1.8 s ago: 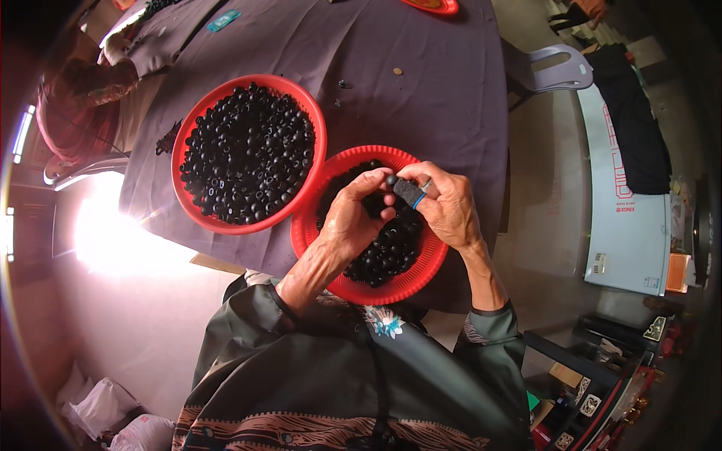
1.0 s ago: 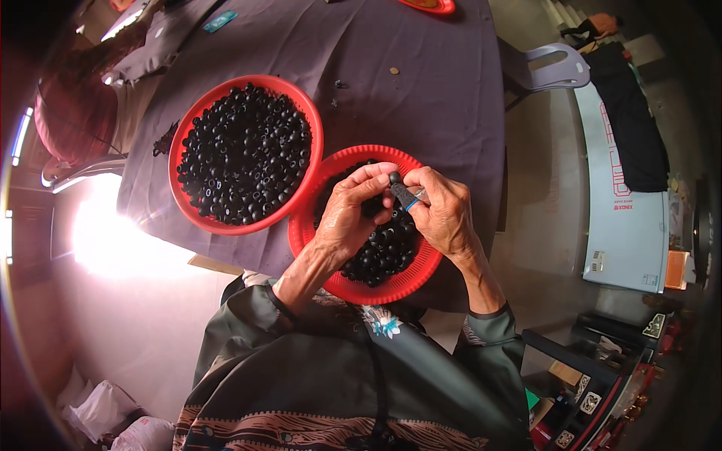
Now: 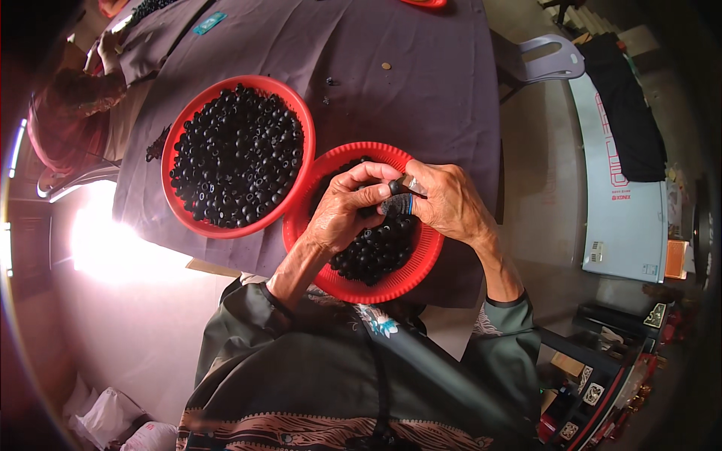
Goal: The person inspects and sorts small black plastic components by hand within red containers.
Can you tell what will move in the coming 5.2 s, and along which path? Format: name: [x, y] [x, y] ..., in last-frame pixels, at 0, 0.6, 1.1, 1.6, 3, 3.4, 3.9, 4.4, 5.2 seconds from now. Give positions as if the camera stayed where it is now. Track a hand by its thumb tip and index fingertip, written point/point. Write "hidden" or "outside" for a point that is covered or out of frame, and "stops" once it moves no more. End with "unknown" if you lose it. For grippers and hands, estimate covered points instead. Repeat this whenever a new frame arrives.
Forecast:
right hand: [400, 195]/[415, 185] [401, 195]/[414, 183] [392, 193]/[409, 182] [392, 193]/[407, 186] [389, 194]/[406, 186] [385, 197]/[412, 185] [392, 190]/[408, 185] [382, 199]/[412, 183] [388, 194]/[405, 188]

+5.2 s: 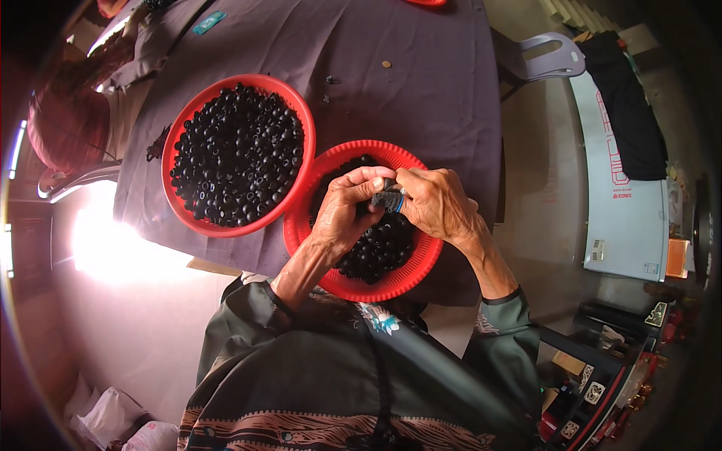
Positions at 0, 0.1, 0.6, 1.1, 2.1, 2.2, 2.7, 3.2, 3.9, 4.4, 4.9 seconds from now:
small metal trimming blade: [400, 189] [405, 188] [400, 192] [420, 188] [420, 184] [420, 184] [411, 182] [412, 185] [411, 184] [405, 189] [404, 189]
small black plastic cap: hidden hidden hidden hidden hidden hidden [377, 174] [389, 179] stops
left hand: [381, 177]/[388, 175] [377, 178]/[386, 172] [384, 176]/[380, 178] [370, 168]/[385, 174] [368, 168]/[383, 165] [365, 167]/[379, 164] [361, 165]/[378, 165] [379, 173]/[388, 166] [386, 182]/[391, 174] stops
right hand: [389, 193]/[406, 186] [391, 195]/[410, 186] [407, 194]/[396, 174] [416, 193]/[403, 168] [402, 190]/[413, 177] [402, 191]/[414, 179] [398, 191]/[408, 179] [386, 193]/[411, 176] [394, 189]/[416, 182] [391, 192]/[410, 181] [389, 194]/[406, 185]

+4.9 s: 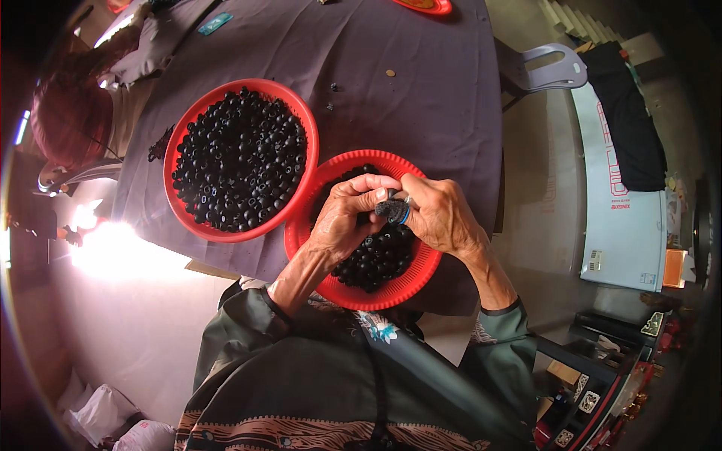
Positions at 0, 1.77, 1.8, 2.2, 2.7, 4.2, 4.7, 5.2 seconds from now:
small metal trimming blade: [405, 200] [413, 201] [412, 201] [425, 198] [412, 202] stops
left hand: [383, 190]/[392, 187] [386, 186]/[393, 184] [387, 185]/[394, 184] [383, 196]/[390, 183] [385, 198]/[393, 188] [383, 198]/[390, 189] [380, 192]/[388, 185] [367, 191]/[377, 190]
right hand: [390, 204]/[407, 196] [417, 203]/[409, 187] [419, 203]/[407, 186] [410, 203]/[419, 187] [398, 206]/[417, 195] [389, 209]/[414, 195] [403, 205]/[418, 197] [405, 209]/[416, 199]

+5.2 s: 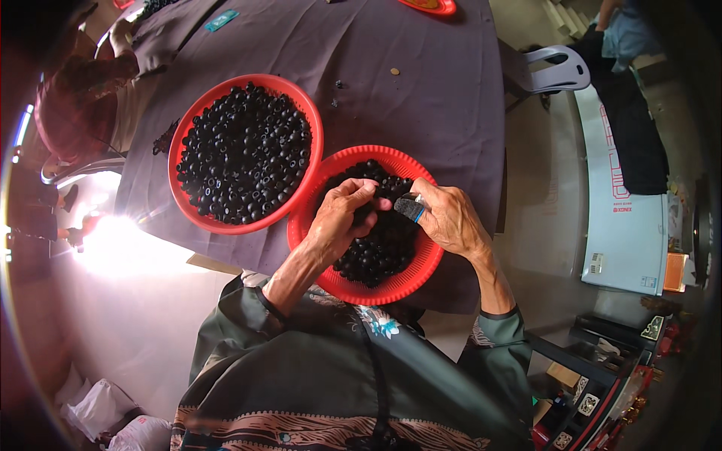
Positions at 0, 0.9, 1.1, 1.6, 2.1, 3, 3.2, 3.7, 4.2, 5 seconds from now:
small black plastic cap: hidden hidden [383, 179] [402, 192] stops
handful of black plastic caps: [362, 212] [369, 199] [372, 201] [379, 213] [374, 217] [370, 214] stops
left hand: [371, 187]/[380, 186] [370, 165]/[392, 168] [373, 166]/[392, 170] [388, 181]/[406, 183] [389, 187]/[405, 185] [391, 187]/[402, 186] stops
right hand: [408, 205]/[419, 196] [410, 203]/[417, 194] [410, 202]/[415, 190] [397, 206]/[420, 194] [397, 206]/[421, 195] [394, 204]/[418, 197] [398, 203]/[418, 197] stops

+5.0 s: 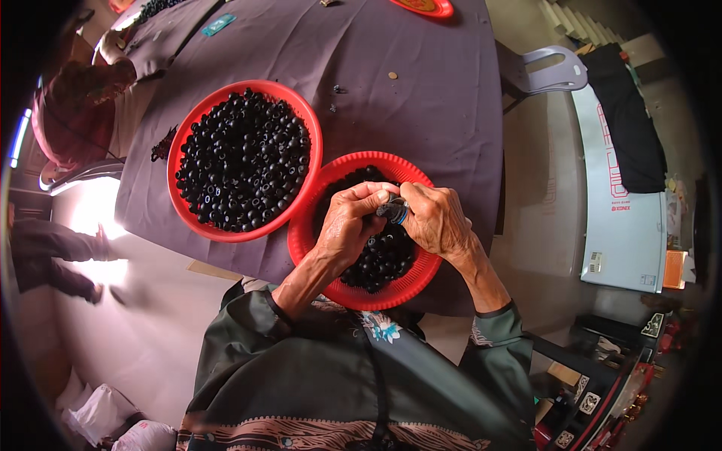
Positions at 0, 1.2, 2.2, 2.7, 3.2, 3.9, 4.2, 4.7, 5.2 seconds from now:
small metal trimming blade: [402, 202] [413, 202] [407, 207] [405, 204] [404, 206] [406, 205] [405, 206] [405, 204] [419, 199]
left hand: [388, 193]/[394, 192] [379, 199]/[384, 188] [384, 201]/[391, 190] [385, 200]/[388, 190] [383, 203]/[387, 192] [382, 204]/[386, 193] [384, 202]/[388, 193] [386, 196]/[389, 188] [370, 190]/[377, 183]
right hand: [394, 203]/[413, 202] [410, 207]/[414, 196] [391, 214]/[414, 200] [393, 208]/[412, 199] [391, 212]/[412, 202] [386, 212]/[413, 200] [383, 214]/[412, 202] [392, 206]/[412, 201] [406, 205]/[417, 196]

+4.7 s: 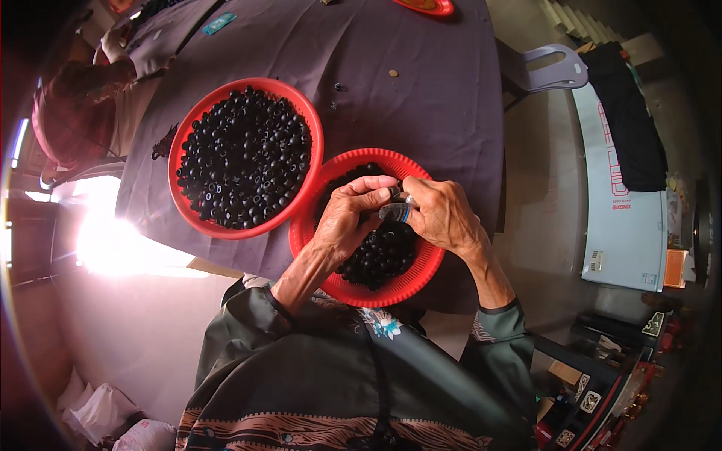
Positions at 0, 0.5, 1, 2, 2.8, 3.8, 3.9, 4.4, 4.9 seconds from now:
small metal trimming blade: [407, 200] [421, 194] [420, 195] [412, 195] [411, 195] [405, 196] [406, 196] [410, 198] [405, 194]
left hand: [388, 191]/[391, 183] [371, 186]/[379, 179] [372, 173]/[377, 166] [391, 193]/[396, 185] [386, 193]/[392, 185] stops

